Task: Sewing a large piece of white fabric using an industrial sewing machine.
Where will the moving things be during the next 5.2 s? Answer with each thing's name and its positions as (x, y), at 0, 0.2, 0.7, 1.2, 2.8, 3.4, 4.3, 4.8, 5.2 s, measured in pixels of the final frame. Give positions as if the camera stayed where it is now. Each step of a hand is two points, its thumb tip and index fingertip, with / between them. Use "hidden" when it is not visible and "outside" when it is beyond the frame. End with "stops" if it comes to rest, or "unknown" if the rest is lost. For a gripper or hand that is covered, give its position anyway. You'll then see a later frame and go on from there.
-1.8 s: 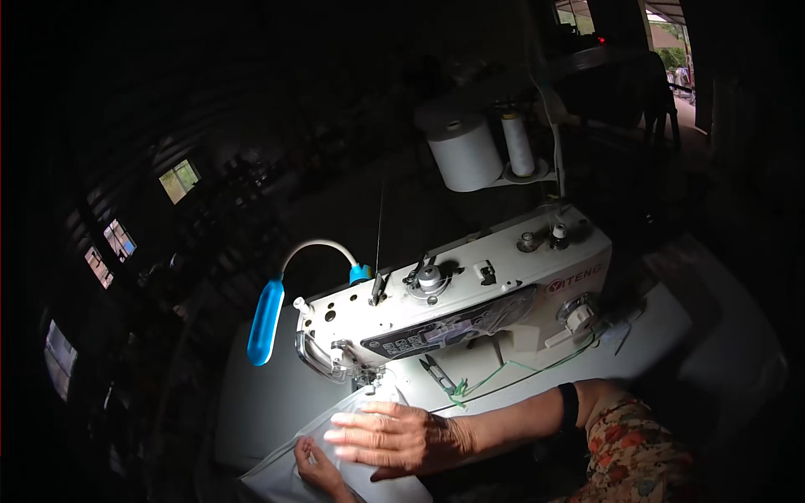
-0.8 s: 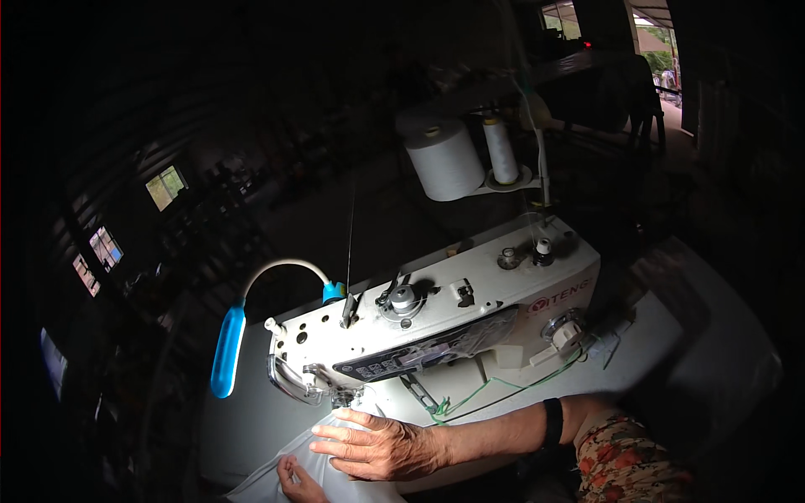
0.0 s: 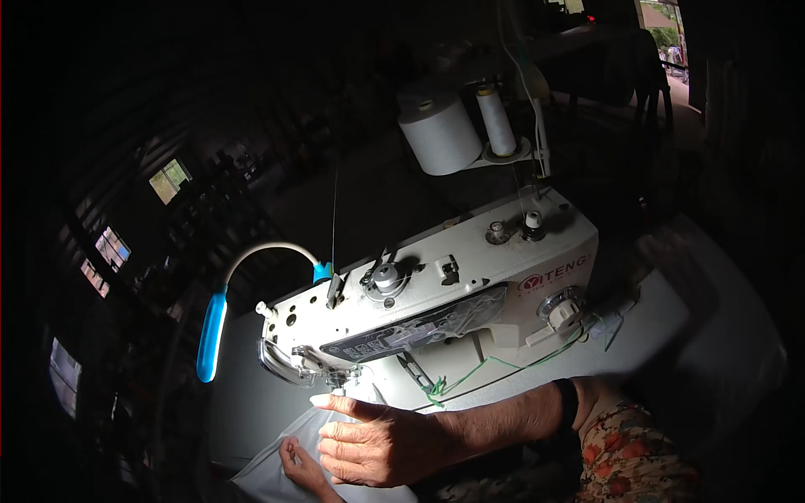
large white fabric with clear plastic panel: (311, 483) (308, 485) (310, 490) (325, 481) outside (321, 501) stops
left hand: (293, 444)/(290, 439) (292, 443)/(290, 438) (293, 445)/(290, 440) (294, 440)/(289, 437) (302, 431)/(299, 428) (211, 434)/(211, 432) outside outside outside
right hand: (339, 462)/(338, 456) (344, 463)/(345, 458) (342, 455)/(348, 449) (333, 452)/(332, 425) outside (505, 397)/(508, 396) (481, 416)/(484, 411) (473, 435)/(477, 432) (440, 495)/(442, 487)

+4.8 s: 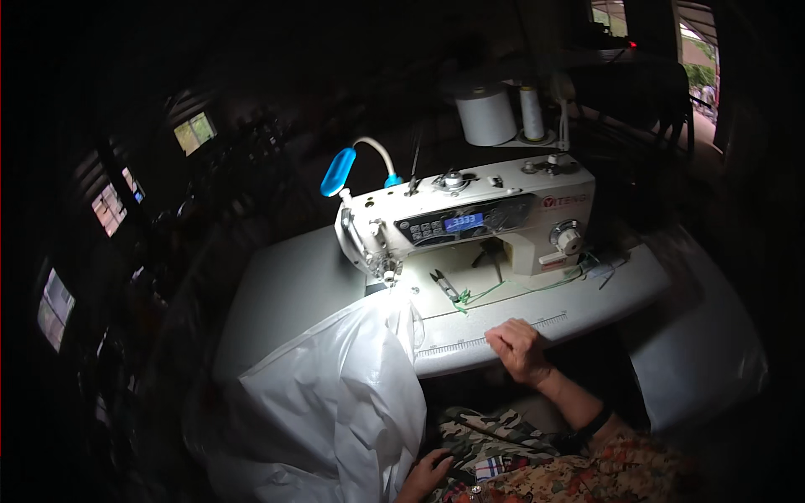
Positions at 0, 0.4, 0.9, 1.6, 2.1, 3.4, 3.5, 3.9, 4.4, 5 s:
large white fabric with clear plastic panel: (333, 400) (333, 400) (325, 420) (319, 424) (336, 425) (342, 422) (344, 423) (339, 429) (339, 440) (343, 445)
left hand: (450, 461)/(450, 452) (417, 472)/(416, 462) (328, 486)/(322, 481) (274, 483)/(267, 479) (418, 466)/(397, 451) (389, 483)/(385, 473) (414, 488)/(401, 477) (386, 473)/(390, 469) (367, 458)/(369, 458) (410, 458)/(403, 438)
right hand: (487, 344)/(490, 344) (440, 422)/(442, 416) (393, 447)/(394, 448) (390, 435)/(387, 434) (411, 430)/(406, 447) (410, 479)/(406, 476) (413, 499)/(414, 491) (432, 460)/(439, 453) (447, 452)/(446, 456) (449, 452)/(437, 447)

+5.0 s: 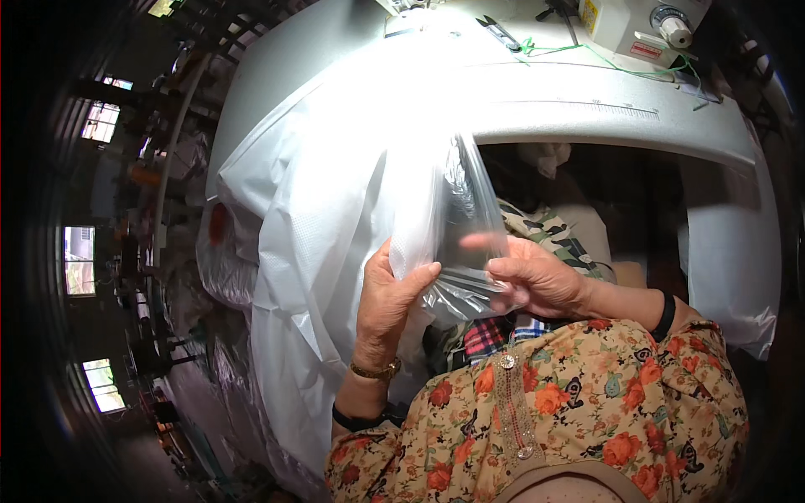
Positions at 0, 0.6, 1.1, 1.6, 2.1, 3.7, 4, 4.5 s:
large white fabric with clear plastic panel: (340, 239) (341, 235) (341, 206) (362, 192) (349, 180) (339, 214) (345, 234) (343, 219)
left hand: (435, 262)/(428, 234) (423, 254)/(412, 247) (412, 258)/(422, 259) (323, 222)/(330, 229) (253, 151)/(259, 154) (436, 261)/(431, 260) (451, 258)/(446, 262) (444, 260)/(433, 271)
right hand: (491, 257)/(473, 249) (467, 271)/(470, 265) (423, 287)/(428, 277) (434, 184)/(437, 155) (281, 170)/(298, 142) (462, 244)/(475, 251) (458, 287)/(473, 278) (468, 215)/(450, 203)

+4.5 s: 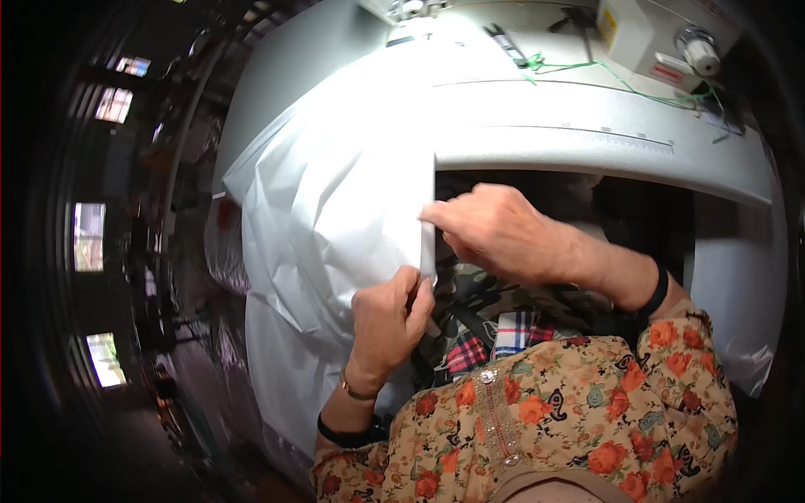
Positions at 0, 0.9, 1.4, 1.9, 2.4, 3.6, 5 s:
large white fabric with clear plastic panel: (333, 239) (318, 194) (327, 198) (331, 201) (331, 200) (316, 202) (319, 205)
left hand: (431, 283)/(420, 292) (423, 99)/(410, 81) (423, 96)/(414, 71) (435, 88)/(422, 69) (428, 85)/(427, 65) (448, 85)/(426, 84) (426, 77)/(425, 79)
right hand: (456, 242)/(439, 230) (436, 213)/(432, 201) (439, 56)/(448, 49) (446, 48)/(457, 37) (444, 48)/(455, 38) (415, 228)/(434, 235) (484, 131)/(516, 130)

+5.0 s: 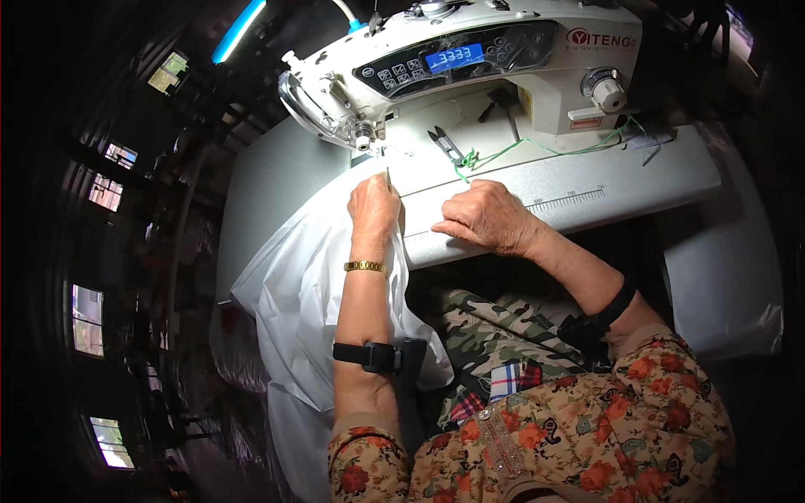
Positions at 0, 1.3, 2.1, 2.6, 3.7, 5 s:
large white fabric with clear plastic panel: (317, 308) (318, 317) (328, 318) (328, 318) (330, 298) (345, 335)
left hand: (387, 185)/(386, 186) (388, 191)/(397, 178) (385, 192)/(390, 176) (389, 192)/(390, 185) (387, 184)/(385, 174) (425, 356)/(409, 351)
right hand: (438, 229)/(464, 222) (395, 163)/(395, 161) (392, 159)/(398, 157) (403, 173)/(395, 169) (400, 170)/(405, 169) (450, 314)/(441, 295)

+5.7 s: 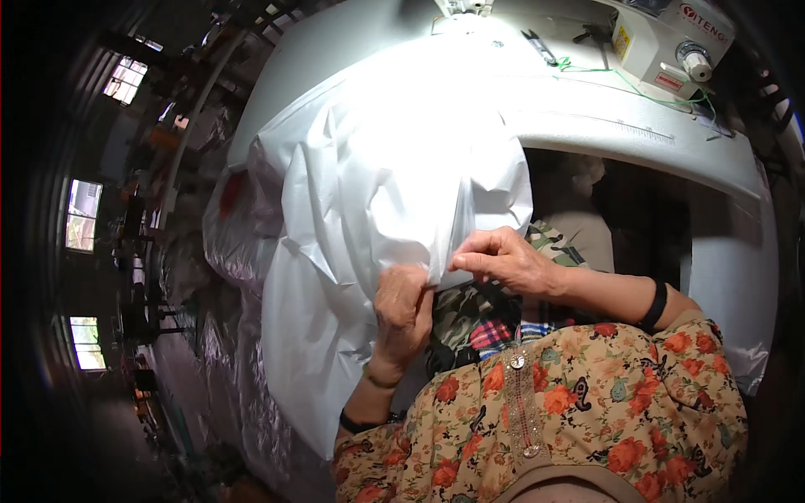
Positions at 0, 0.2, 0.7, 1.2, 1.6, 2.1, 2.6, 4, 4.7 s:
large white fabric with clear plastic panel: (371, 226) (370, 236) (369, 235) (373, 235) (368, 241) (366, 240) (368, 229) (376, 223) (355, 240)
left hand: (427, 280)/(429, 273) (431, 287)/(428, 286) (428, 261)/(413, 262) (440, 263)/(422, 256) (428, 261)/(423, 258) (451, 267)/(451, 261) (444, 262)/(450, 266) (443, 259)/(442, 255) (448, 260)/(448, 259)
right hand: (457, 257)/(459, 270) (464, 284)/(465, 285) (474, 280)/(476, 259) (441, 308)/(440, 309) (463, 307)/(469, 288) (453, 292)/(465, 282) (457, 331)/(458, 311) (511, 227)/(515, 227) (469, 289)/(478, 279)

